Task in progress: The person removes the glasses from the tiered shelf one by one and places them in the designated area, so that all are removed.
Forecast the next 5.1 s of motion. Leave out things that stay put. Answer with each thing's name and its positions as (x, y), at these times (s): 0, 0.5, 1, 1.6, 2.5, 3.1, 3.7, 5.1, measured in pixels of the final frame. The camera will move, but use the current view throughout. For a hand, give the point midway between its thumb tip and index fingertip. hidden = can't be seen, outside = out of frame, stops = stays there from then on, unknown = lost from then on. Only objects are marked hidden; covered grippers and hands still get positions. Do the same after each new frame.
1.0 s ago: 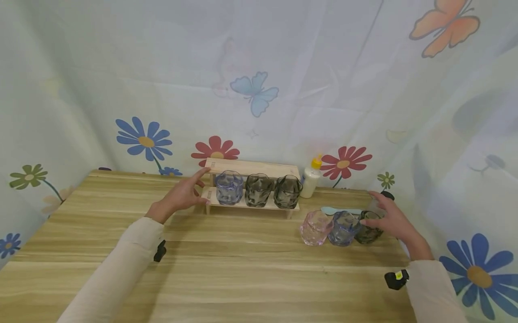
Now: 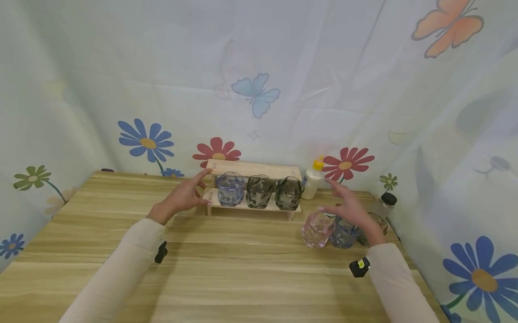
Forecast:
dark smoky faceted glass: (289, 193) (289, 193) (289, 193) (289, 193) (287, 194) (287, 194) (288, 195) (308, 192)
right hand: (315, 192) (297, 189) (286, 188) (280, 189) (277, 187) (277, 189) (278, 189) (298, 186)

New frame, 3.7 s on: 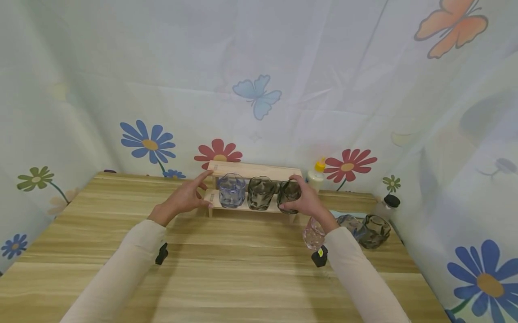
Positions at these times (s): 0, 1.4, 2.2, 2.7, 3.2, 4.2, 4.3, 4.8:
dark smoky faceted glass: (289, 196) (310, 194) (327, 205) (330, 211) (332, 226) (329, 254) (328, 255) (324, 257)
right hand: (279, 190) (299, 188) (316, 196) (319, 205) (319, 219) (317, 245) (316, 247) (314, 250)

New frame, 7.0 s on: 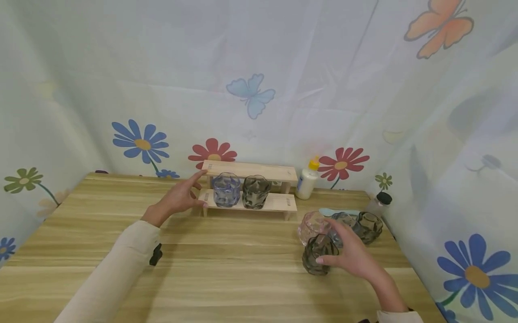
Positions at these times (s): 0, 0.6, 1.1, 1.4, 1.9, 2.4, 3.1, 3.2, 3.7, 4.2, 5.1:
right hand: (313, 234) (297, 211) (282, 202) (277, 199) (268, 194) (255, 190) (245, 187) (244, 187) (243, 187) (243, 188) (246, 190)

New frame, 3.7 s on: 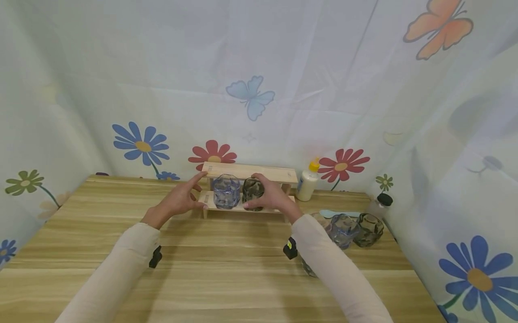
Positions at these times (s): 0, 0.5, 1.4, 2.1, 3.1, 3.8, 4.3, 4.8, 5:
dark smoky faceted glass: (253, 195) (253, 195) (256, 198) (267, 199) (291, 204) (316, 212) (335, 221) (350, 232) (356, 237)
right hand: (243, 188) (243, 190) (246, 192) (256, 193) (280, 198) (304, 205) (321, 213) (337, 224) (341, 228)

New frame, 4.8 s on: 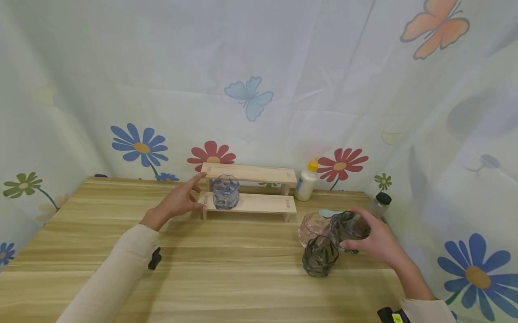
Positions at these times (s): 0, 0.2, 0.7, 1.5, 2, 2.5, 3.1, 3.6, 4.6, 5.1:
dark smoky faceted glass: (349, 231) (355, 236) (359, 245) (351, 256) stops
right hand: (336, 224) (340, 228) (345, 236) (338, 247) (337, 248) (337, 247) (338, 247) (343, 239) (283, 198) (256, 191)

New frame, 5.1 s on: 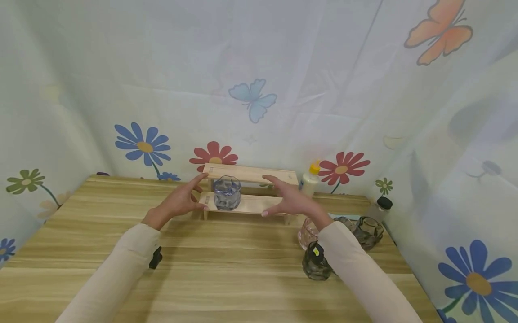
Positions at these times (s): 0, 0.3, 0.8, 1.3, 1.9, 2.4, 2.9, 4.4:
light blue faceted glass: (227, 194) (227, 194) (227, 194) (227, 193) (226, 193) (225, 193) (228, 195) (265, 193)
right hand: (257, 193) (244, 191) (230, 190) (222, 188) (218, 186) (218, 187) (220, 188) (255, 186)

